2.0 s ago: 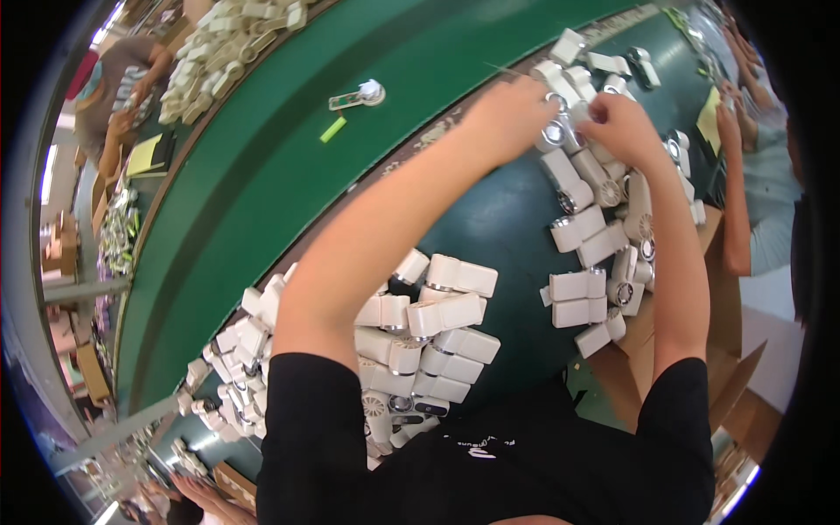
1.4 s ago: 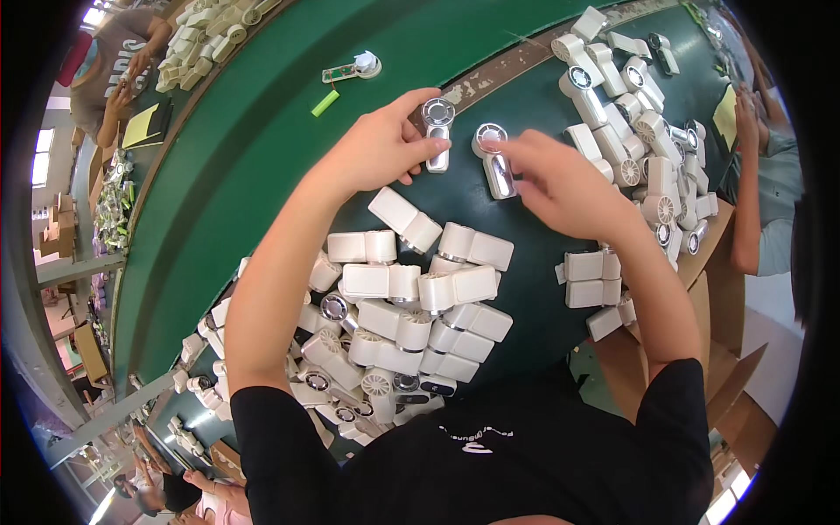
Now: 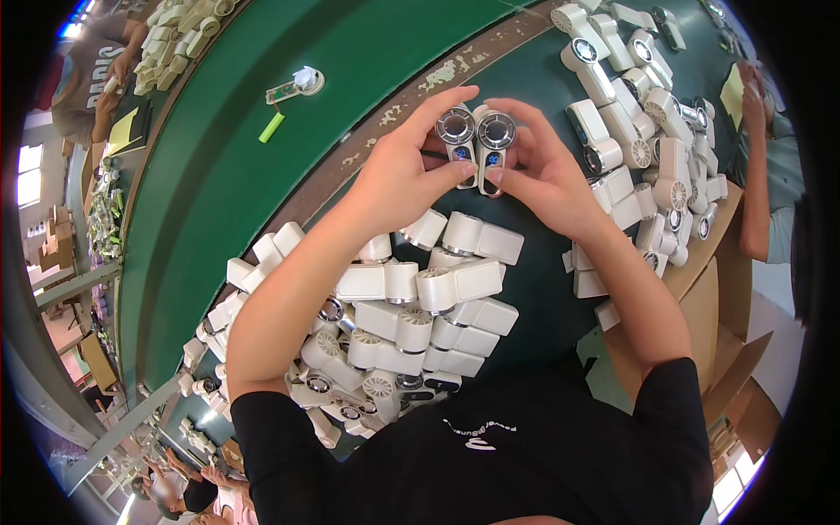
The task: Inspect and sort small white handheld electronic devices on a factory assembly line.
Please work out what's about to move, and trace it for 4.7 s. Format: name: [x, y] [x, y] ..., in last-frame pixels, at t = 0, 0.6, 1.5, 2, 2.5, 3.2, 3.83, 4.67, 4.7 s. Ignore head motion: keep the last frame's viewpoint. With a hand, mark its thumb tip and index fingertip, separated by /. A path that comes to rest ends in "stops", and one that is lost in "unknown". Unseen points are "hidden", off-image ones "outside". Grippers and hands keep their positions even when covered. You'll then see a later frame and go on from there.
white handheld fan: [458, 144] [457, 146] [385, 222] stops
white handheld fan: [493, 150] [493, 149] [487, 249] stops
white handheld fan: [588, 71] [588, 71] [588, 71] [554, 70] [515, 76] [449, 89] [446, 80] [447, 97] [443, 98]
white handheld fan: [593, 135] [593, 135] [590, 125] [539, 141] [537, 144] [510, 82] [497, 80] [513, 84] [511, 84]
left hand: [469, 174]/[472, 94] [470, 176]/[473, 99] [531, 94]/[511, 77] [554, 77]/[527, 30] [494, 93]/[504, 53] [463, 109]/[436, 35] [463, 105]/[436, 18] [452, 120]/[446, 33] [452, 123]/[447, 38]
right hand: [492, 175]/[488, 105] [493, 175]/[489, 104] [586, 136]/[605, 117] [560, 144]/[574, 111] [549, 164]/[560, 128] [514, 94]/[504, 37] [504, 105]/[496, 32] [508, 117]/[501, 37] [508, 118]/[502, 37]

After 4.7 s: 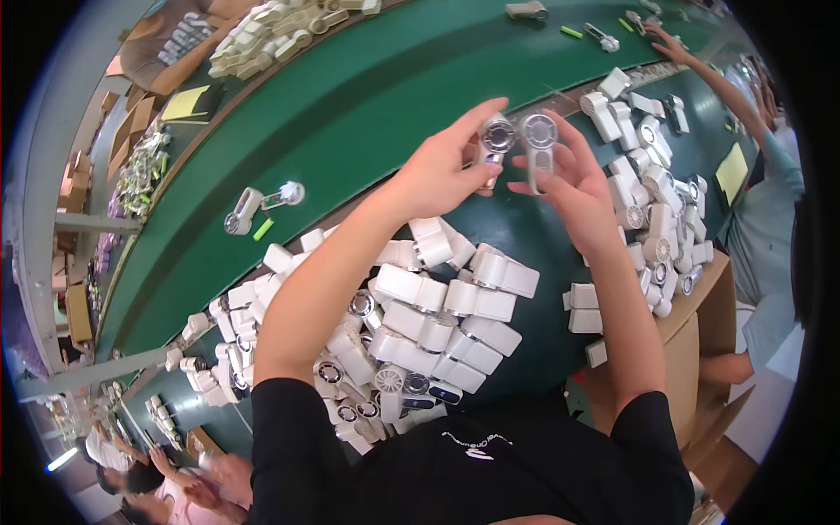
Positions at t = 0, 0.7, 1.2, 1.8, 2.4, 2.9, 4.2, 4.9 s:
white handheld fan: [492, 151] [444, 204] stops
white handheld fan: [539, 150] [513, 157] [474, 193] stops
white handheld fan: [243, 210] [243, 210] [224, 233] [306, 144] [364, 117] [411, 137] [432, 136] [400, 141]
white handheld fan: [600, 115] [600, 115] [600, 115] [594, 113] [571, 127] [484, 131] [472, 136] [525, 135]
left hand: [492, 173]/[499, 107] [428, 162]/[429, 140] [228, 237]/[218, 207] [322, 166]/[299, 137] [369, 132]/[351, 88] [422, 143]/[395, 87] [449, 167]/[429, 81] [415, 166]/[403, 104]
right hand: [534, 174]/[538, 114] [515, 177]/[518, 128] [502, 143]/[509, 122] [576, 115]/[591, 103] [581, 91]/[549, 95] [495, 155]/[480, 83] [478, 162]/[472, 84] [512, 151]/[513, 113]

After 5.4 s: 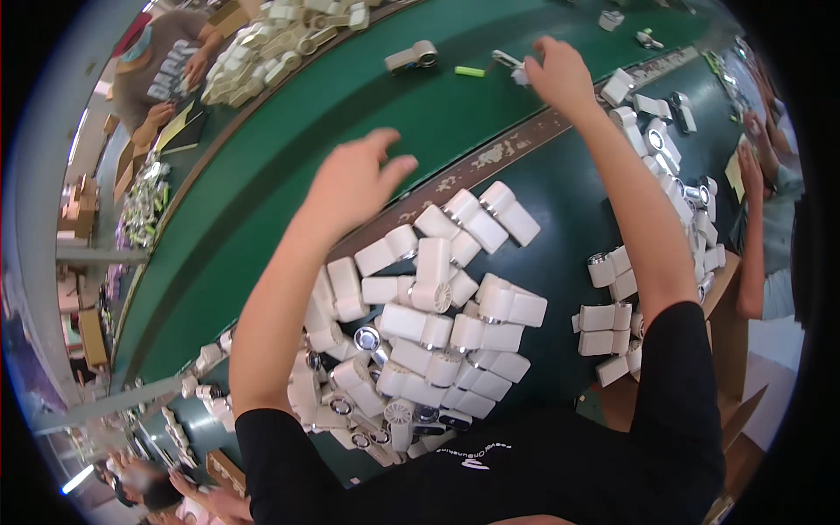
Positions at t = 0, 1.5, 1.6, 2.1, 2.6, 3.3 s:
white handheld fan: [411, 56] [398, 137] [403, 140] [414, 133] [354, 125] [228, 309]
white handheld fan: [617, 87] [459, 131] [462, 138] [478, 133] [506, 109] outside
left hand: [403, 163]/[389, 134] [419, 152]/[381, 84] [425, 160]/[389, 83] [444, 165]/[398, 64] [395, 154]/[329, 45] [285, 350]/[158, 170]
right hand: [527, 59]/[535, 46] [465, 150]/[450, 77] [469, 163]/[451, 76] [478, 169]/[461, 58] [509, 162]/outside unknown

